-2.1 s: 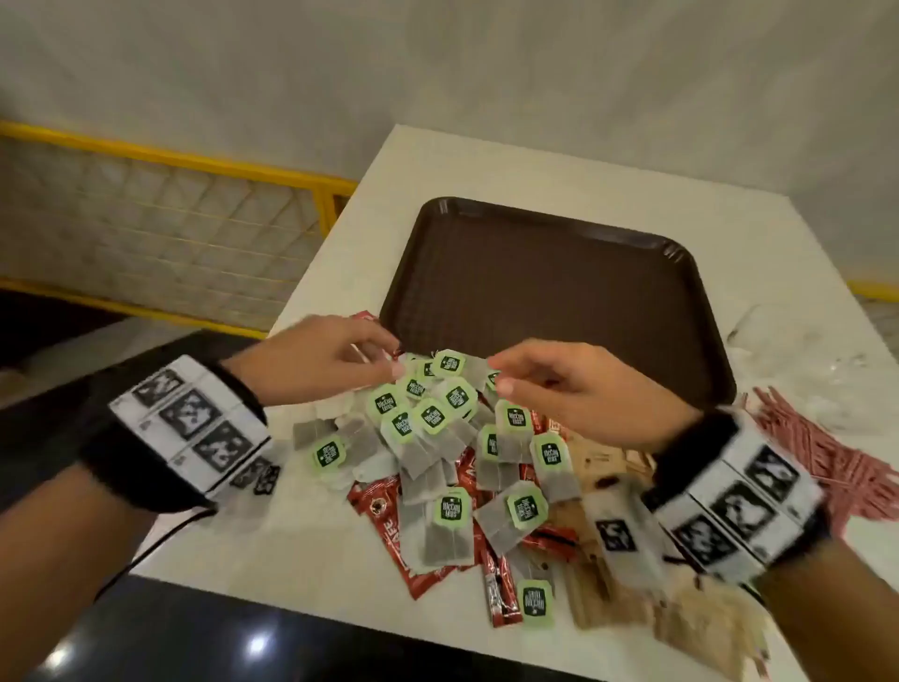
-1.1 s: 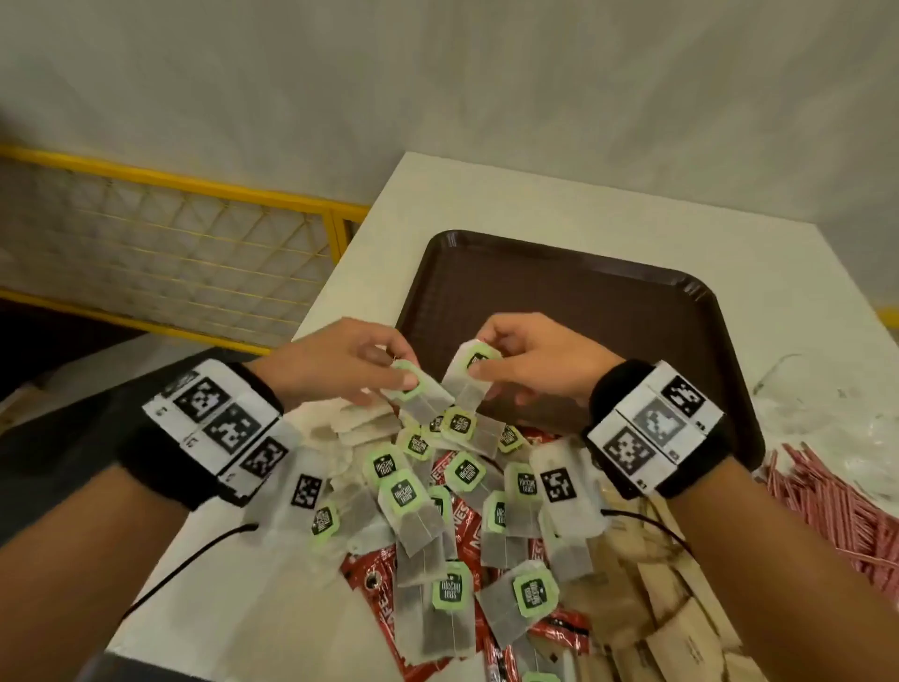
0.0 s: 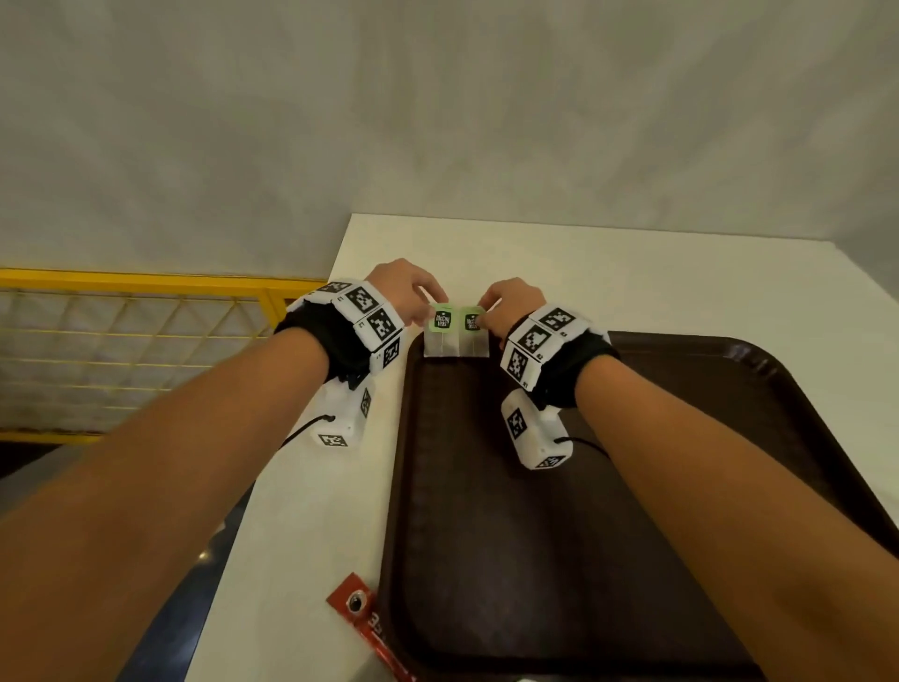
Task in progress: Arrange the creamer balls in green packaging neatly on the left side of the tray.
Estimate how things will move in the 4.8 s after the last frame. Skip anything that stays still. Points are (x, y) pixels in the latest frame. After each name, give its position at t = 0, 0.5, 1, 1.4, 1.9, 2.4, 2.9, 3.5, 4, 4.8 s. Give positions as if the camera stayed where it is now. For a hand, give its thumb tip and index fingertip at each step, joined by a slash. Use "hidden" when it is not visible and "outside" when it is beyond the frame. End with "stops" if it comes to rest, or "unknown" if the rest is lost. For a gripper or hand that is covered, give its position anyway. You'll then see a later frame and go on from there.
tea bag with green tag: hidden hidden hidden hidden hidden outside outside outside (452, 471) (446, 338)
tea bag with green tag: hidden hidden hidden hidden hidden outside outside outside (525, 469) (482, 338)
left hand: (428, 313)/(444, 303) (444, 316)/(442, 281) (451, 364)/(449, 328) (449, 357)/(447, 318) (447, 358)/(445, 297) (478, 575)/(470, 522) outside outside (436, 471)/(450, 443) (438, 338)/(436, 314)
right hand: (478, 315)/(478, 307) (472, 325)/(487, 299) (475, 347)/(476, 321) (483, 344)/(478, 319) (483, 355)/(491, 318) (450, 501)/(457, 456) outside outside (526, 475)/(510, 442) (490, 325)/(485, 313)

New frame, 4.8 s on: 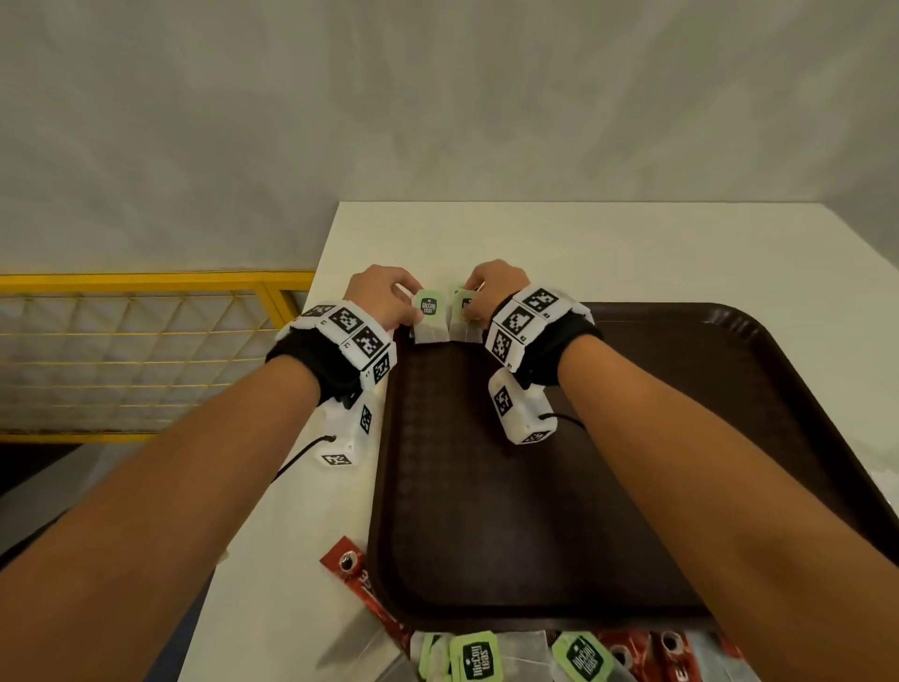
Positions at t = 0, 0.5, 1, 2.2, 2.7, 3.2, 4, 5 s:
tea bag with green tag: outside outside outside outside outside outside outside (409, 402)
tea bag with green tag: outside outside outside outside outside outside outside (476, 402)
left hand: (422, 317)/(420, 294) (441, 315)/(433, 295) (427, 340)/(424, 314) (422, 337)/(429, 316) (431, 336)/(431, 314) (450, 632)/(421, 614) outside (395, 402)/(400, 394)
right hand: (472, 302)/(469, 291) (461, 321)/(476, 289) (466, 343)/(470, 321) (472, 338)/(468, 330) (464, 331)/(466, 315) (426, 558)/(431, 540) outside (487, 416)/(481, 388)

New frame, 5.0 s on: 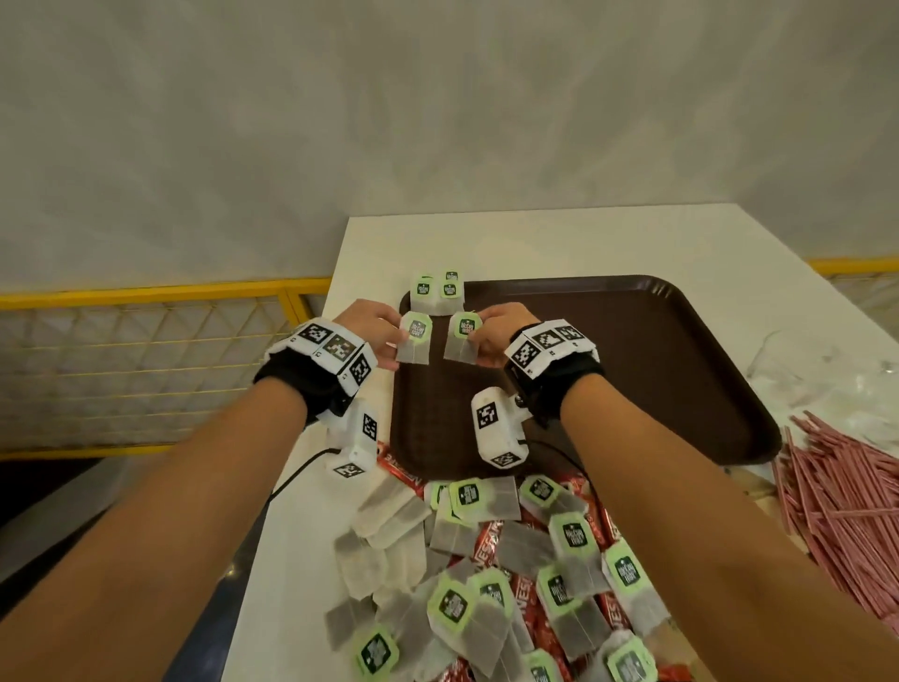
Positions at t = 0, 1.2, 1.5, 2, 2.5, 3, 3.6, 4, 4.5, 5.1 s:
tea bag with green tag: (414, 337) (425, 311) (430, 309) (429, 308) (428, 296) stops
tea bag with green tag: (462, 337) (451, 311) (450, 308) (450, 306) (454, 296) stops
tea bag with green tag: (483, 498) (483, 498) (483, 498) (483, 498) (483, 498) (483, 498) (480, 499) (436, 418) (413, 336) (424, 311)
tea bag with green tag: (551, 498) (551, 498) (551, 498) (551, 498) hidden hidden (525, 483) (497, 410) (454, 324) (451, 310)
left hand: (404, 340)/(408, 332) (430, 305)/(418, 290) (426, 320)/(426, 305) (427, 305)/(429, 299) (460, 483)/(426, 490) (483, 497)/(431, 509) (462, 494)/(454, 489) (415, 412)/(411, 406) (402, 337)/(399, 318) (413, 302)/(410, 293)
right hand: (470, 346)/(466, 332) (452, 299)/(466, 291) (444, 315)/(465, 300) (452, 309)/(469, 298) (445, 432)/(459, 421) (533, 496)/(552, 486) (527, 496)/(534, 477) (489, 407)/(494, 401) (454, 328)/(459, 321) (454, 304)/(459, 303)

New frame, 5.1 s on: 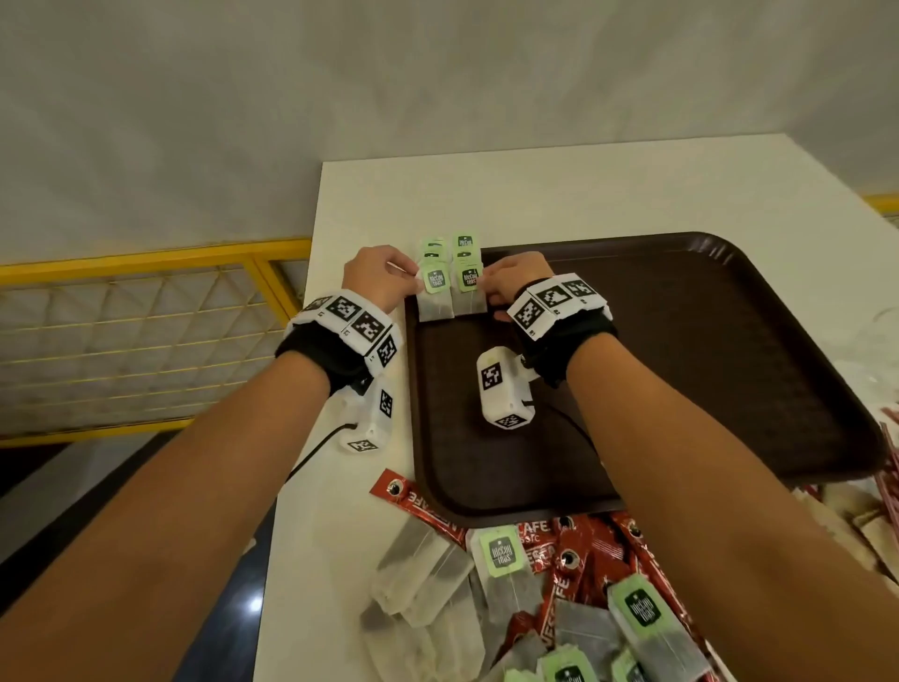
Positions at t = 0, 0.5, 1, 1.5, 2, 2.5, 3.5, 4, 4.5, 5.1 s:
tea bag with green tag: (504, 568) (504, 568) (504, 568) (504, 568) (504, 568) (504, 568) (514, 587) (513, 577) (492, 534) (488, 548)
tea bag with green tag: (655, 624) (655, 624) (655, 624) (655, 624) (655, 624) (655, 624) (635, 573) (580, 491) (557, 528) (593, 587)
tea bag with green tag: hidden hidden hidden hidden hidden hidden hidden (500, 581) (489, 551) (520, 544)
left hand: (421, 281)/(415, 269) (444, 322)/(429, 286) (437, 312)/(436, 293) (430, 309)/(440, 296) (467, 380)/(461, 362) (526, 560)/(462, 555) (506, 572)/(503, 561) (505, 563)/(507, 555) (478, 514)/(480, 515) (467, 516)/(466, 527)
right hand: (473, 281)/(478, 279) (464, 291)/(479, 293) (464, 291)/(485, 290) (471, 291)/(478, 292) (497, 305)/(498, 303) (593, 599)/(601, 559) (622, 637)/(618, 555) (565, 483)/(562, 481) (544, 524)/(524, 486) (546, 556)/(543, 557)

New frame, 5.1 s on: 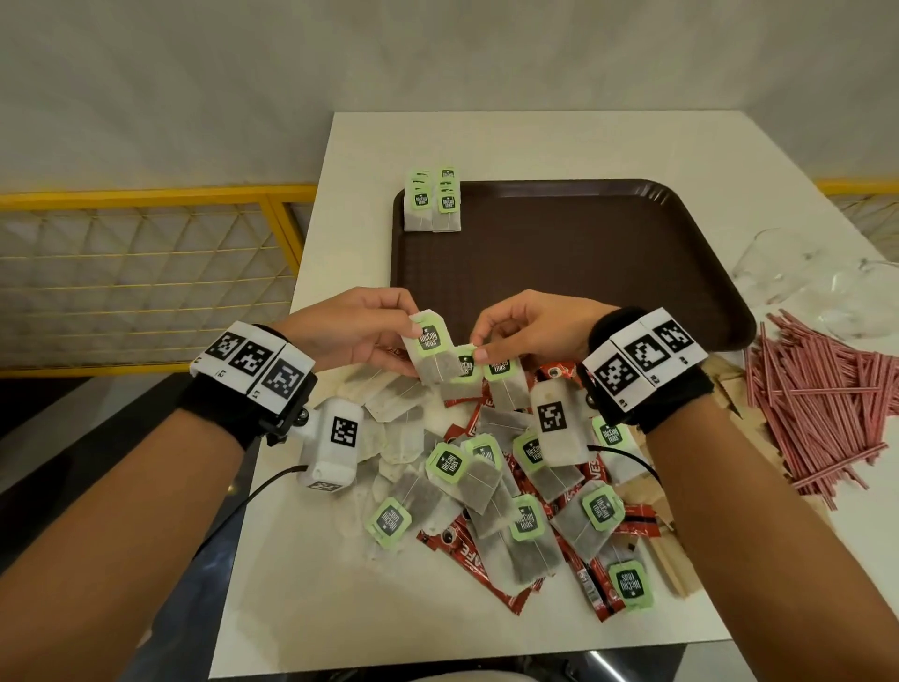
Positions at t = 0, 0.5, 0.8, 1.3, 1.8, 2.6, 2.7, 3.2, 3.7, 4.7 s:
tea bag with green tag: (431, 346) (429, 275) (417, 232) (418, 218) (421, 220) (423, 219) (423, 219) (418, 213) stops
tea bag with green tag: (504, 381) (508, 314) (462, 259) (451, 227) (449, 229) (449, 228) (448, 228) (450, 215) stops
tea bag with green tag: (373, 385) (373, 385) (373, 385) (373, 385) (373, 385) (373, 385) (373, 385) (373, 385) (352, 392) (368, 371)
tea bag with green tag: (396, 396) (396, 396) (396, 396) (396, 396) (396, 396) (396, 396) (396, 396) (396, 396) (397, 388) (399, 372)
tea bag with green tag: (462, 374) (459, 392) stops
left hand: (419, 328)/(416, 325) (416, 269)/(423, 258) (407, 227)/(409, 217) (406, 213)/(406, 202) (426, 242)/(420, 220) (417, 232)/(417, 228) (417, 232)/(418, 229) (416, 258)/(409, 246) (345, 412)/(360, 385) (366, 366)/(360, 365)
right hand: (473, 359)/(471, 359) (481, 295)/(488, 280) (462, 252)/(461, 236) (447, 205)/(444, 201) (442, 228)/(465, 210) (440, 229)/(462, 213) (439, 229)/(460, 217) (420, 228)/(439, 223) (367, 410)/(374, 365) (410, 367)/(401, 360)

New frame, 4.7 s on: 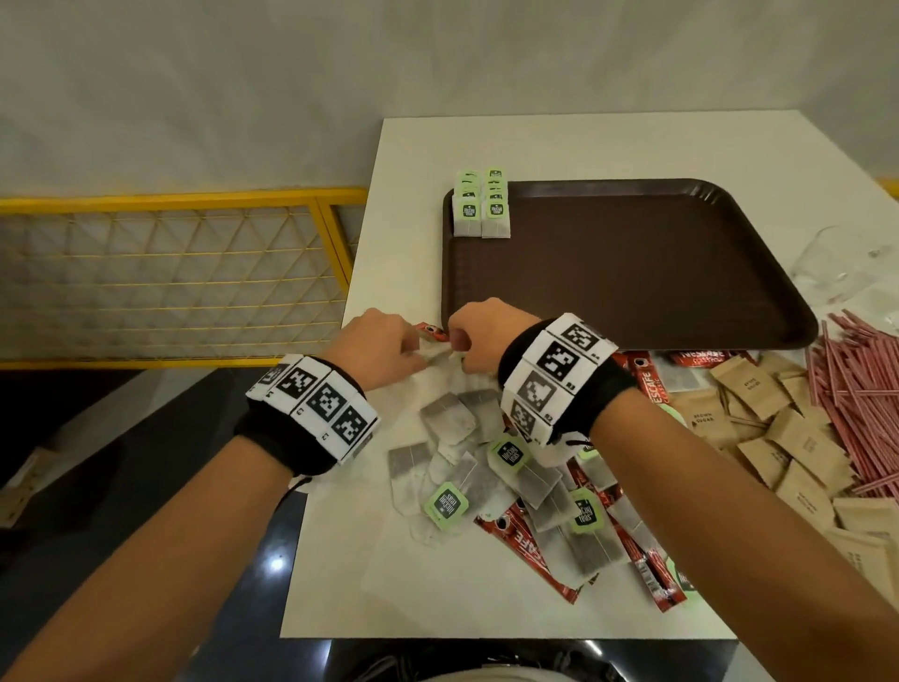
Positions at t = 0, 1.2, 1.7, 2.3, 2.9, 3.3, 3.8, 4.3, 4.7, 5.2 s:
tea bag with green tag: (421, 360) (467, 224) (467, 231) (469, 229) (466, 221) stops
tea bag with green tag: (452, 361) (496, 225) (496, 232) (495, 230) stops
tea bag with green tag: (472, 405) (472, 405) (472, 405) (472, 405) (472, 405) (472, 405) (477, 409) (450, 345) (454, 312) (462, 235)
tea bag with green tag: (512, 380) (512, 380) (512, 380) (512, 380) (512, 380) (512, 380) (516, 381) (512, 384) (516, 352) (508, 243)
left hand: (421, 355)/(414, 354) (463, 202)/(472, 194) (479, 217)/(471, 200) (470, 242)/(471, 224) (500, 270)/(498, 260) (464, 432)/(458, 404) (460, 413)/(458, 405) (442, 328)/(439, 332) (446, 298)/(450, 285) (452, 227)/(463, 209)
right hand: (464, 356)/(455, 349) (494, 219)/(498, 212) (490, 219)/(510, 208) (489, 231)/(507, 228) (489, 226)/(501, 226) (506, 364)/(523, 355) (510, 384)/(538, 364) (506, 393)/(511, 363) (515, 351)/(518, 339) (520, 237)/(505, 226)

